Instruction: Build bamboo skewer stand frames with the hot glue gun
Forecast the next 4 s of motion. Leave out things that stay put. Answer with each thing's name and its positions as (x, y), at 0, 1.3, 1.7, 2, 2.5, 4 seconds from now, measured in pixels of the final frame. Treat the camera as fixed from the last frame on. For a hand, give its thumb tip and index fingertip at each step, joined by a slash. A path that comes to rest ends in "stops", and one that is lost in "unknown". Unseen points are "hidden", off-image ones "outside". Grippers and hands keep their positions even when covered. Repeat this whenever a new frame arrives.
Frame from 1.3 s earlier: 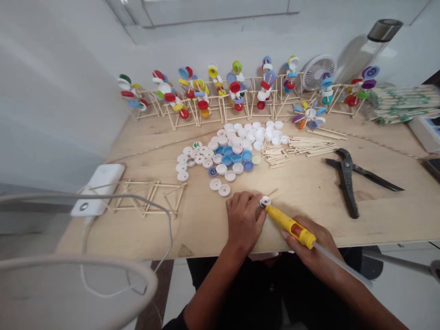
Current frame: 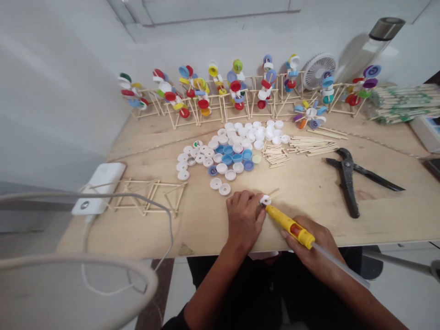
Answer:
left hand: (263, 208)/(265, 196) (259, 211)/(263, 196) (259, 184)/(263, 185) (274, 169)/(275, 171) (275, 166)/(277, 167) (259, 217)/(260, 211)
right hand: (287, 232)/(295, 239) (290, 231)/(289, 231) (290, 231)/(290, 233) (292, 232)/(292, 235) (292, 231)/(293, 234) (289, 239)/(298, 245)

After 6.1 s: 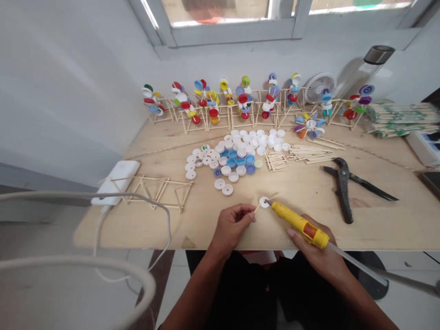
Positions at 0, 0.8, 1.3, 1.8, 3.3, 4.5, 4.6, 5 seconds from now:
yellow hot glue gun: (302, 225) (309, 222) (309, 222) (308, 220) (289, 212) (293, 215) stops
left hand: (256, 216)/(258, 213) (251, 207)/(258, 206) (252, 208)/(259, 206) (252, 208)/(259, 206) (256, 208)/(263, 205) (262, 206)/(262, 198) stops
right hand: (288, 230)/(294, 235) (293, 227)/(292, 223) (293, 229)/(291, 222) (293, 225)/(290, 220) (277, 215)/(271, 205) (280, 217)/(276, 208) stops

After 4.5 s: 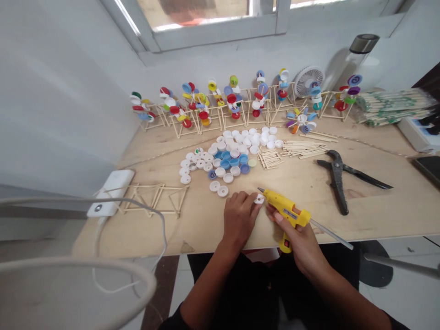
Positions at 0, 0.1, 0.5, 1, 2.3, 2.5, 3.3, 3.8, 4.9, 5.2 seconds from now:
yellow hot glue gun: (287, 211) (288, 211) (288, 210) (288, 211) (357, 181) (355, 183) (355, 187) stops
right hand: (275, 214)/(271, 206) (275, 214)/(272, 206) (276, 214)/(272, 206) (275, 215)/(272, 206) (361, 186)/(356, 180) (358, 190)/(355, 179) (277, 198)/(272, 197) (265, 197)/(264, 201) (263, 196)/(265, 202) (269, 194)/(266, 196)

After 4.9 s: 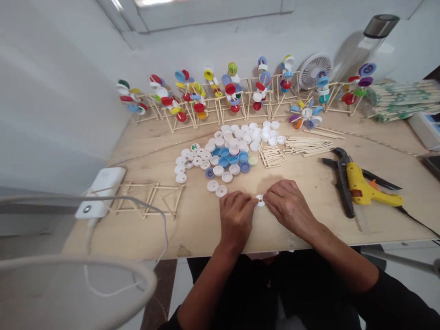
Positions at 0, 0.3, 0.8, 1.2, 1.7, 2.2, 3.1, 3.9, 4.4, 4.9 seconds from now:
short bamboo skewer piece: hidden hidden (254, 202) (261, 215) stops
short bamboo skewer piece: hidden hidden hidden hidden hidden hidden hidden (272, 190) (270, 232) (271, 302)
short bamboo skewer piece: hidden hidden hidden hidden hidden hidden hidden hidden (262, 241) (264, 293)
left hand: (254, 203)/(259, 202) (252, 204)/(259, 202) (247, 213)/(254, 207) (252, 221)/(260, 216) (247, 220)/(254, 212) (247, 219)/(253, 211) (246, 220)/(252, 211) (247, 221)/(250, 211) (266, 250)/(270, 235) (272, 302)/(277, 301)
right hand: (265, 198)/(267, 204) (272, 197)/(268, 198) (299, 207)/(294, 204) (295, 190)/(290, 188) (282, 169)/(277, 169) (279, 170)/(277, 173) (270, 163)/(269, 164) (274, 196)/(275, 198) (272, 246)/(270, 241) (270, 311)/(265, 304)

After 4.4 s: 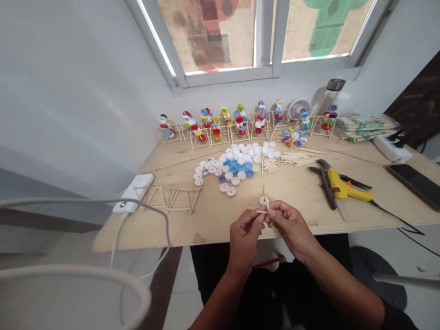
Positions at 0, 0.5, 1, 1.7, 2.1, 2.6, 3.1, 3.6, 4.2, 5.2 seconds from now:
short bamboo skewer piece: (262, 214) (262, 214) (262, 214) (262, 214) (262, 214) (262, 211) (259, 203) (266, 204) (264, 207) (263, 207)
short bamboo skewer piece: (267, 204) (270, 260) (274, 266) hidden hidden hidden hidden hidden (266, 198) (267, 196)
short bamboo skewer piece: (261, 212) (264, 250) (271, 263) (268, 252) (257, 212) (256, 204) (251, 196) stops
left hand: (264, 217)/(267, 210) (270, 254)/(274, 257) (272, 268)/(278, 268) (270, 255)/(275, 257) (257, 212)/(258, 214) (257, 204)/(259, 206) (253, 197)/(254, 197) (254, 198)/(255, 199) (255, 197)/(256, 200) (253, 196)/(253, 197)
right hand: (268, 211)/(267, 213) (269, 263)/(266, 266) (271, 270)/(270, 283) (278, 265)/(274, 275) (287, 240)/(279, 239) (267, 207)/(265, 210) (268, 197)/(267, 202) (268, 198)/(264, 196) stops

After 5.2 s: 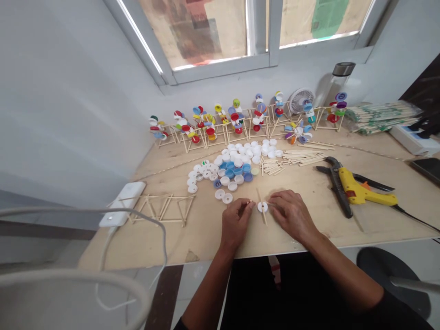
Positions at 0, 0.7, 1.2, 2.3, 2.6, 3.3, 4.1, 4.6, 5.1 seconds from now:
yellow hot glue gun: (355, 189) (355, 189) (355, 189) (352, 186) (353, 185) (331, 199) (296, 220) (297, 220) (308, 234)
short bamboo skewer piece: (269, 204) (258, 222) (262, 231) hidden hidden hidden hidden hidden hidden
short bamboo skewer piece: (251, 204) (252, 216) (258, 230) (257, 220) hidden hidden hidden hidden (252, 219)
left hand: (253, 205)/(253, 205) (256, 219)/(259, 221) (264, 234)/(268, 234) (256, 225)/(261, 221) (259, 221)/(265, 221) (260, 221)/(265, 221) (259, 221)/(264, 221) (259, 221)/(264, 221) (254, 220)/(258, 223)
right hand: (272, 207)/(268, 205) (264, 223)/(259, 220) (267, 237)/(265, 241) (371, 197)/(365, 187) (364, 197)/(359, 182) unknown

